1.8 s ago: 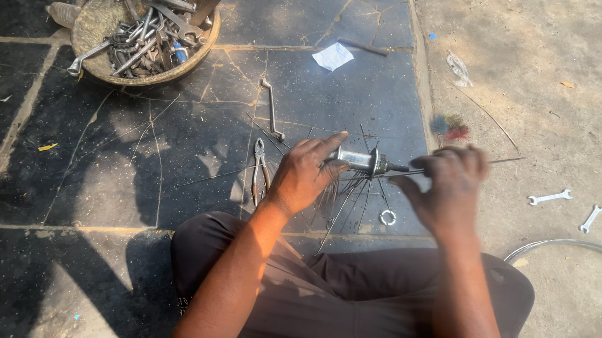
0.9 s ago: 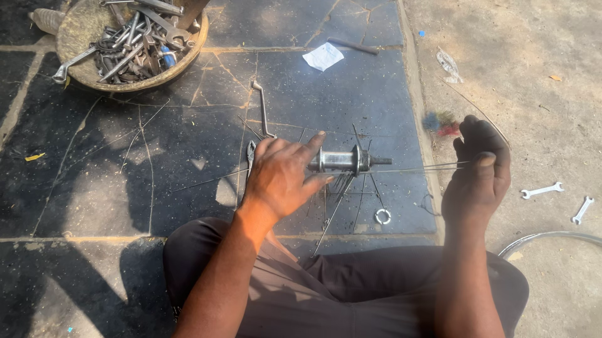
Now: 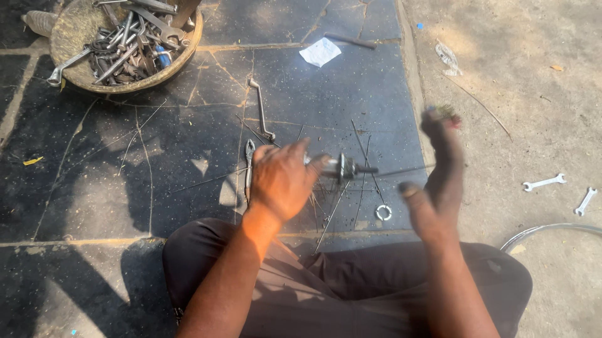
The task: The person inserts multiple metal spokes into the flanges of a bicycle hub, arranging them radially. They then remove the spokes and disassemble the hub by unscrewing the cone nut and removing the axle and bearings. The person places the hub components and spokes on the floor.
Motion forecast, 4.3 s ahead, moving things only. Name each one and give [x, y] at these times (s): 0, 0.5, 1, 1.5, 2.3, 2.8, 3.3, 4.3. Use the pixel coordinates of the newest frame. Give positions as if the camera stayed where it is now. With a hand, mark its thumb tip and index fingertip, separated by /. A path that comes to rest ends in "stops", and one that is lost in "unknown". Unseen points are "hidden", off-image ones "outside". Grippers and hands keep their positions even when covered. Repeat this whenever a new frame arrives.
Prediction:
metal bicycle hub: [331, 166] [318, 151] [337, 159] [336, 159] [334, 159] [338, 156] [333, 182] [302, 121]
small bunch of metal spokes: [400, 172] [372, 144] [426, 151] [423, 153] [410, 152] [385, 153] hidden hidden
left hand: [327, 158]/[306, 141] [311, 143]/[292, 134] [326, 151]/[315, 134] [326, 149]/[314, 136] [324, 148]/[311, 138] [328, 146]/[315, 140] [335, 194]/[326, 162] [299, 135]/[294, 126]
right hand: [406, 194]/[438, 136] [399, 152]/[385, 143] [430, 156]/[416, 151] [446, 147]/[435, 147] [458, 141]/[447, 142] [370, 169]/[364, 168] [361, 178]/[358, 175] [326, 180]/[337, 162]

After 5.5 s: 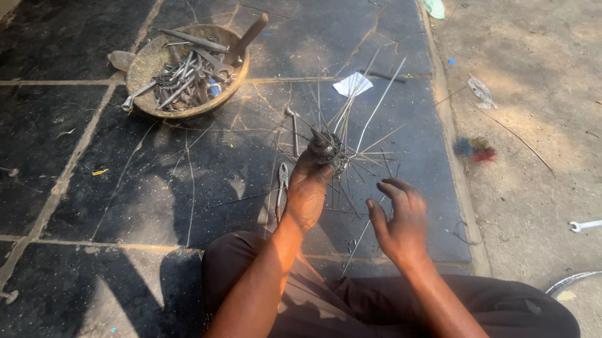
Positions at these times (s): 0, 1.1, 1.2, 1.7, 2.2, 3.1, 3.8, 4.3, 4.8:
metal bicycle hub: [325, 150] [345, 162] [345, 162] [321, 149] [331, 153] [344, 160] [326, 147] [355, 163] [356, 170]
bent shiny metal spoke: [379, 103] [400, 141] [398, 139] [384, 120] [404, 129] [391, 131] [410, 133] [398, 148] [393, 149]
left hand: [330, 168]/[327, 148] [342, 177]/[344, 161] [342, 176]/[344, 162] [322, 164]/[325, 147] [331, 170]/[334, 149] [340, 176]/[342, 159] [323, 160]/[329, 151] [353, 179]/[355, 162] [366, 184]/[355, 169]
right hand: [370, 203]/[383, 185] [357, 206]/[364, 202] [350, 214]/[355, 210] [371, 245]/[373, 238] [353, 207]/[365, 187] [371, 198]/[389, 180] [391, 192]/[395, 188] [365, 202]/[363, 204] [353, 219]/[360, 206]

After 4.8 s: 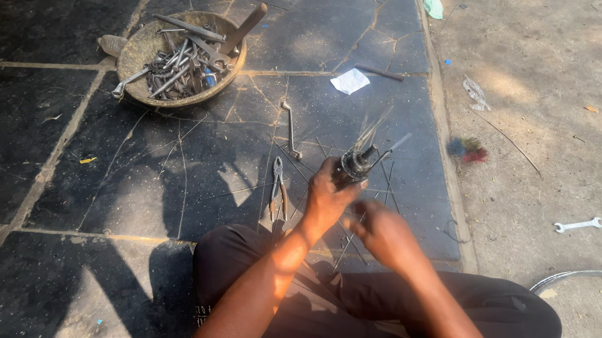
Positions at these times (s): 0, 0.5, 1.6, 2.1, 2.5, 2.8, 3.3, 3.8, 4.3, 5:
metal bicycle hub: [353, 168] [370, 191] [327, 150] [350, 150] [355, 153] [383, 170] [359, 146] [376, 156] [393, 174] [387, 169]
bent shiny metal spoke: [391, 148] [400, 158] [358, 179] [385, 181] [406, 174] [420, 185] [397, 166] [416, 174] hidden hidden
left hand: [363, 183]/[352, 167] [375, 203]/[362, 182] [333, 165]/[329, 150] [351, 166]/[346, 151] [354, 169]/[351, 155] [377, 185]/[375, 170] [357, 163]/[353, 151] [373, 174]/[368, 162] [389, 186]/[375, 173] [383, 181]/[370, 167]
right hand: [348, 218]/[356, 205] [391, 204]/[395, 191] [424, 193]/[424, 185] [410, 179]/[416, 177] [365, 191]/[371, 173] [379, 188]/[381, 179] [397, 198]/[396, 196] [373, 191]/[373, 193] [406, 183]/[412, 183] outside

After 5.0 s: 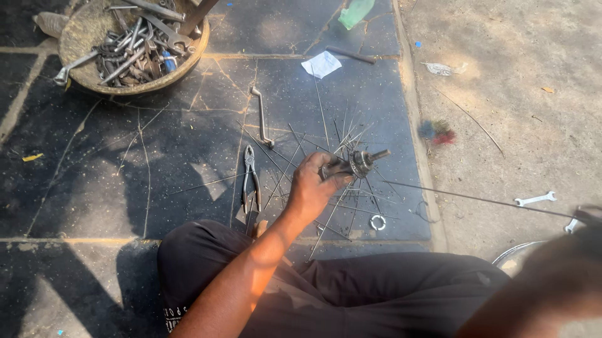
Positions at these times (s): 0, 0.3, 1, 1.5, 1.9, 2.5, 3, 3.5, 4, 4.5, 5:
metal bicycle hub: [354, 164] [350, 166] [348, 164] [337, 153] [338, 151] [332, 145] [327, 142] [325, 144] [349, 157] [363, 167] [341, 155]
long dark metal spoke: [484, 199] [455, 192] [448, 182] [462, 208] [461, 203] [410, 204] hidden hidden hidden hidden hidden
thin metal spoke: hidden hidden hidden hidden hidden hidden hidden hidden [361, 176] [417, 172] hidden
bent shiny metal spoke: hidden hidden hidden hidden hidden hidden [360, 156] [354, 141] hidden hidden hidden
left hand: [350, 177]/[335, 163] [349, 179]/[334, 166] [346, 178]/[335, 165] [335, 166]/[329, 161] [331, 163]/[327, 156] [324, 158]/[321, 153] [321, 156]/[317, 149] [322, 158]/[316, 152] [342, 174]/[337, 166] [349, 181]/[342, 168] [328, 165]/[321, 152]
right hand: outside/[592, 227] [579, 210]/[552, 208] [556, 196]/[553, 198] [403, 182]/[413, 179] [411, 180]/[419, 173] [390, 186]/[389, 184] [392, 168]/[394, 155] [345, 179]/[356, 160] [351, 176]/[352, 173] [494, 155]/[487, 161] [459, 164]/[457, 159]

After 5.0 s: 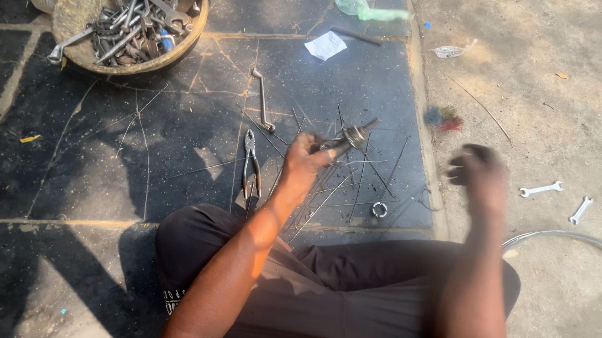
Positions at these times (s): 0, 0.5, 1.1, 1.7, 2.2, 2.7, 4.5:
metal bicycle hub: [345, 142] [321, 128] [329, 136] [333, 142] [339, 155] [346, 166] [333, 153]
left hand: [332, 153]/[324, 139] [313, 141]/[305, 133] [318, 144]/[313, 137] [335, 158]/[330, 153] [341, 168]/[331, 160] [348, 181]/[334, 169] [329, 166]/[326, 153]
right hand: [467, 154]/[465, 148] [301, 200]/[304, 190] [315, 185]/[315, 189] [336, 170]/[338, 168] [385, 154]/[381, 155] [450, 141]/[457, 134] [444, 152]/[438, 144]

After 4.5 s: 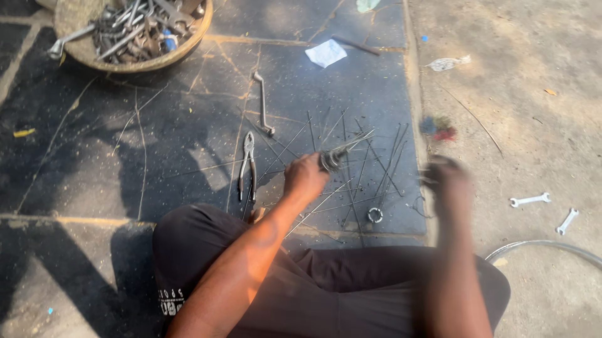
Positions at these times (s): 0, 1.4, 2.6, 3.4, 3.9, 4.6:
metal bicycle hub: [328, 161] [341, 172] [347, 197] [345, 181] [351, 179] [351, 179]
left hand: [325, 173]/[322, 160] [346, 185]/[349, 165] [357, 190]/[350, 181] [332, 150]/[339, 149] [359, 184]/[361, 151] [333, 198]/[330, 173]
right hand: [437, 163]/[432, 155] [401, 156]/[385, 150] [379, 162]/[371, 159] [379, 160]/[376, 154] [358, 181]/[358, 171] [441, 178]/[454, 186]

